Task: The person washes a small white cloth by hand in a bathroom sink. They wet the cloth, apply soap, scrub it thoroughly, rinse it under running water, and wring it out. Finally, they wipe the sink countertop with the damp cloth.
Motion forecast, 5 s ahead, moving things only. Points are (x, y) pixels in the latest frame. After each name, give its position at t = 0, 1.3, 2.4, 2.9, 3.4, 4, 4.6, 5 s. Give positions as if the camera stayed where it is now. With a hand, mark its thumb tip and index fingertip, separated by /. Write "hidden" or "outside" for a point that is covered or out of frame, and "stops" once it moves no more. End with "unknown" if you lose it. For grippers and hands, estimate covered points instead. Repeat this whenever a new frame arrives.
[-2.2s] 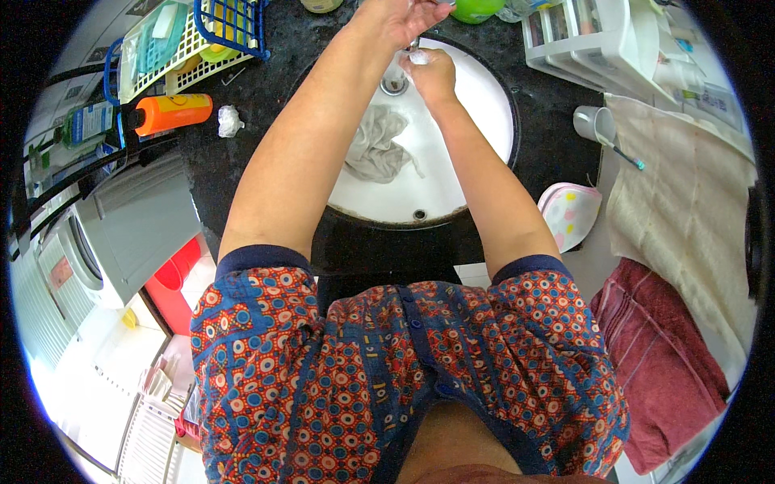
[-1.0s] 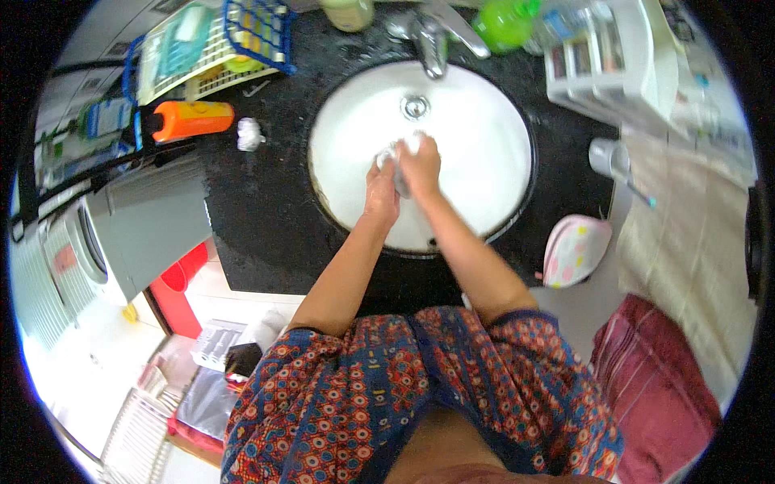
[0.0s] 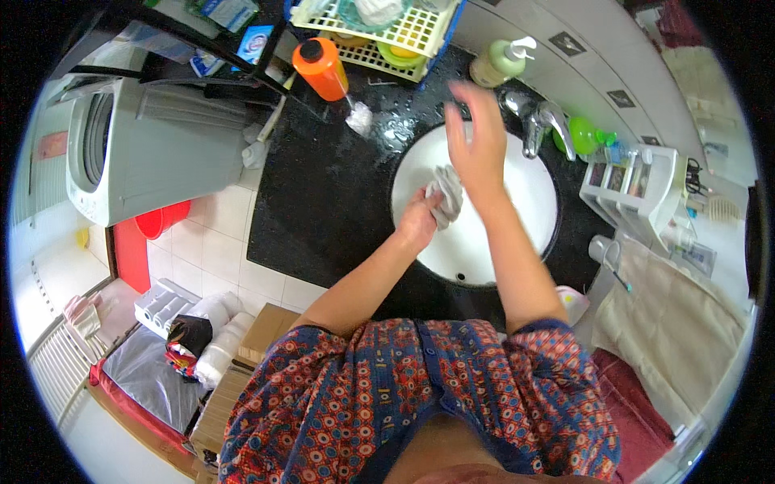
small off-white cloth: (446, 196) (465, 217) (442, 191) (460, 211) (446, 197) (459, 197) (435, 190) (434, 198)
left hand: (435, 192)/(436, 184) (465, 205)/(455, 194) (444, 171)/(456, 178) (453, 181)/(461, 188) (453, 188)/(465, 193) (440, 196)/(427, 185) (449, 178)/(464, 183) (443, 180)/(462, 187)
right hand: (438, 113)/(452, 88) (477, 190)/(473, 202) (444, 204)/(449, 201) (474, 192)/(477, 193) (469, 190)/(471, 195) (469, 214)/(484, 201) (465, 185)/(472, 186) (450, 198)/(457, 201)

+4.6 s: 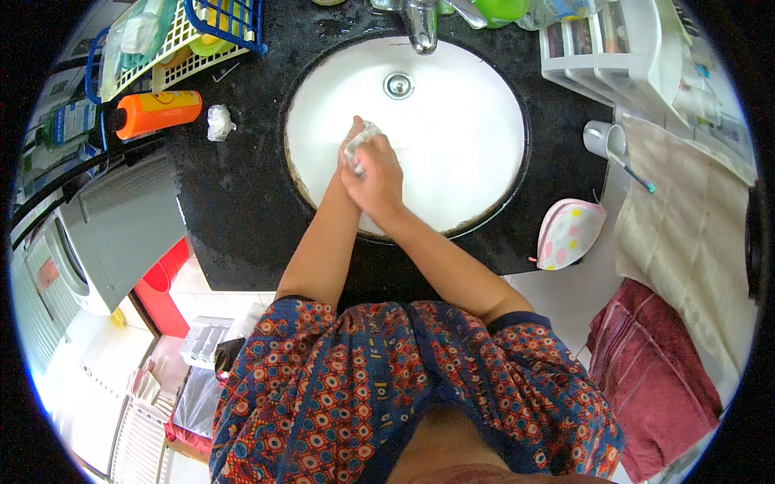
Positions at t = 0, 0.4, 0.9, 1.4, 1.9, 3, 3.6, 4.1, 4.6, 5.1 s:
small off-white cloth: (362, 140) (362, 151) (388, 143) (399, 133) (399, 146) (377, 143) (379, 140) (405, 169) (403, 163) hidden
left hand: (371, 121)/(394, 118) (365, 126)/(389, 124) (376, 120)/(400, 124) (360, 125)/(374, 121) (364, 146)/(358, 132) (368, 119)/(386, 123) (376, 125)/(383, 126) (410, 141)/(417, 139) (410, 140)/(413, 143) (396, 136)/(398, 146)
right hand: (391, 121)/(401, 118) (373, 144)/(381, 145) (393, 131)/(400, 135) (409, 171)/(415, 173) (425, 129)/(426, 131) (370, 146)/(379, 144) (382, 136)/(390, 137) (390, 175)/(387, 168) (383, 185)/(386, 175) (386, 174)/(402, 159)

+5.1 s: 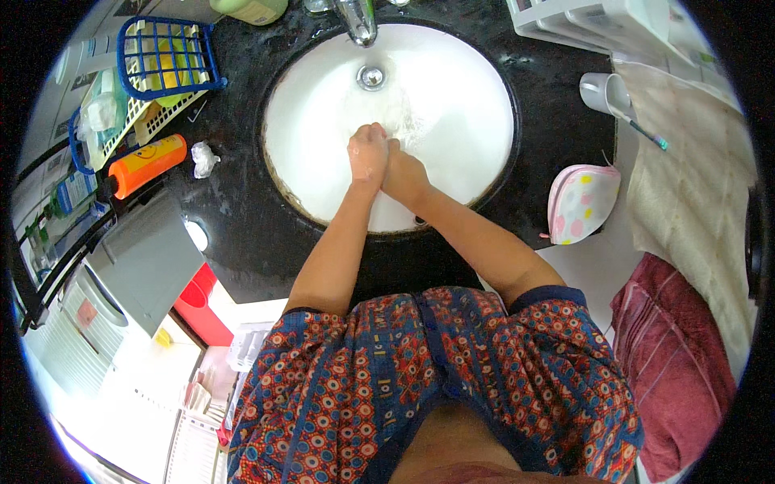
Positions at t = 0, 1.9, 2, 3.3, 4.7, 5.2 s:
small off-white cloth: hidden (336, 100) (335, 99) (341, 77) (366, 84) (351, 94)
left hand: (376, 128)/(382, 138) (313, 86)/(321, 84) (311, 87)/(319, 84) (281, 69)/(304, 59) (328, 79)/(322, 77) (324, 106)/(351, 99)
right hand: (376, 168)/(390, 149) (333, 65)/(346, 64) (336, 64)/(348, 63) (380, 89)/(387, 66) (400, 74)/(399, 57) (340, 142)/(336, 124)

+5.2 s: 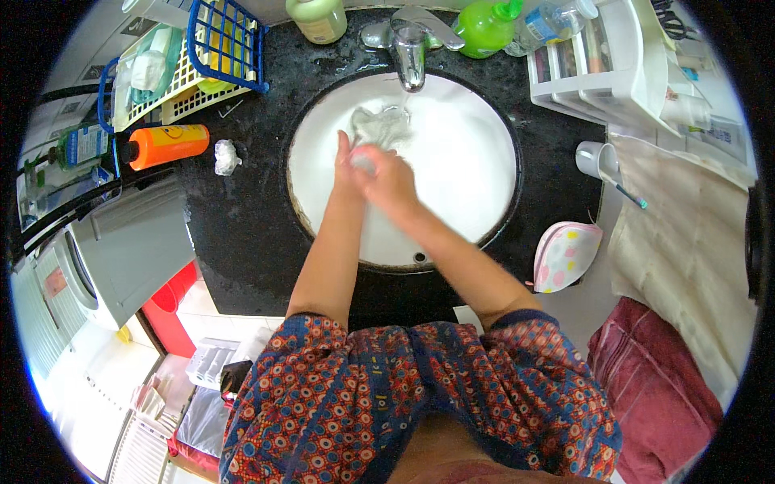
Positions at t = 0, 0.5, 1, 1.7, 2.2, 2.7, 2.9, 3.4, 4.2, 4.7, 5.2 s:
small off-white cloth: (377, 129) (367, 146) (391, 126) (392, 132) (388, 132) (343, 203) (333, 216) (358, 205) (376, 217) (418, 193) (397, 202)
white soap in a mesh net: (148, 70) (148, 70) (148, 70) (148, 70) (148, 70) (148, 70) (140, 75) (173, 53) (409, 171) (357, 196) (450, 146)
left hand: (348, 135)/(373, 134) (357, 133)/(382, 131) (355, 115)/(344, 115) (412, 115)/(413, 111) (422, 116)/(423, 115) (360, 185)/(366, 180) (346, 193)/(349, 187) (364, 185)/(370, 179) (396, 184)/(405, 170) (397, 172)/(418, 158) (396, 167)/(417, 149)
right hand: (360, 172)/(359, 154) (360, 153)/(372, 148) (434, 99)/(438, 101) (383, 181)/(379, 167) (455, 69)/(444, 45) (295, 94)/(275, 69) (156, 79)/(149, 64) (170, 72)/(175, 36) (396, 174)/(406, 166) (363, 190)/(372, 179) (432, 146)/(440, 141)

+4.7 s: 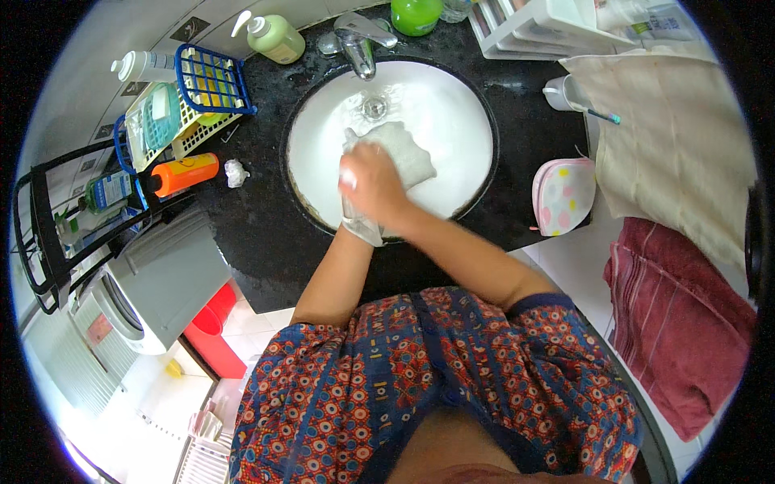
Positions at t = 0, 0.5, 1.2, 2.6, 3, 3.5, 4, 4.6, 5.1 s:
small off-white cloth: (397, 163) (382, 175) (398, 132) (378, 171) (367, 183) (358, 186) (369, 186) (369, 196) (370, 177)
white soap in a mesh net: (349, 179) (421, 118) (384, 175) (388, 137) (381, 166) (365, 192) (379, 154) (371, 156) (418, 173)
left hand: (374, 150)/(390, 134) (373, 146)/(387, 127) (358, 148)/(379, 150) (357, 160)/(373, 149) (346, 168)/(367, 159) (352, 189)/(365, 179) (373, 173)/(371, 160) (399, 181)/(392, 163) (381, 163)/(377, 144)
right hand: (352, 173)/(357, 162) (405, 123)/(412, 116) (376, 184)/(376, 171) (376, 148)/(386, 135) (373, 167)/(380, 156) (357, 190)/(365, 180) (362, 171)/(368, 158) (379, 150)/(383, 143) (400, 181)/(404, 168)

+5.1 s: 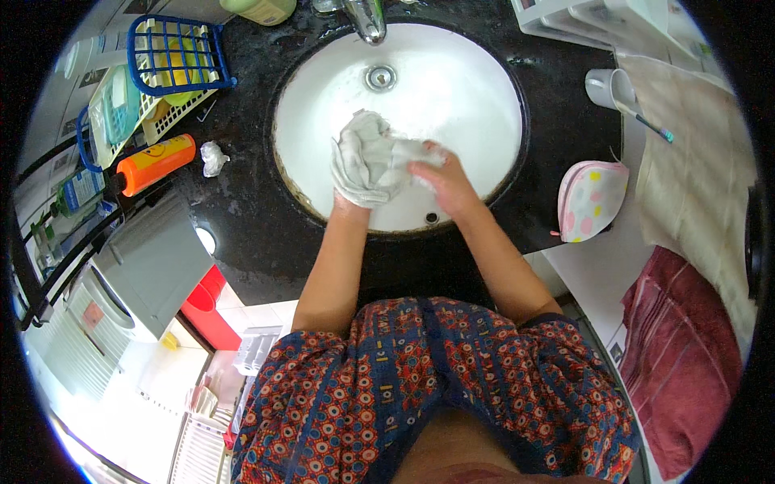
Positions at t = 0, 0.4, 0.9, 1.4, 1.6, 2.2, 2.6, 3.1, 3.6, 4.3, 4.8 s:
small off-white cloth: (372, 161) (378, 165) (366, 164) (383, 179) (361, 187) (381, 183) (358, 140) (471, 88) (357, 154) (423, 151) (399, 167)
white soap in a mesh net: (430, 159) (382, 211) (370, 162) (394, 123) (357, 165) (383, 117) (452, 124) (509, 172) (510, 166) (461, 172) (150, 122)
left hand: (386, 146)/(381, 122) (348, 151)/(375, 141) (358, 154)/(378, 141) (359, 156)/(380, 145) (353, 154)/(375, 145) (366, 149)/(387, 142) (351, 120)/(347, 108) (467, 110)/(456, 82) (349, 163)/(341, 146) (403, 151)/(401, 142) (393, 178)/(399, 163)
right hand: (408, 168)/(412, 151) (373, 204)/(380, 180) (361, 164)/(369, 152) (380, 134)/(389, 125) (361, 152)/(365, 141) (378, 124)/(385, 111) (441, 117)/(451, 111) (487, 153)/(496, 153) (486, 151)/(495, 151) (439, 164)/(441, 163) (157, 151)/(145, 97)

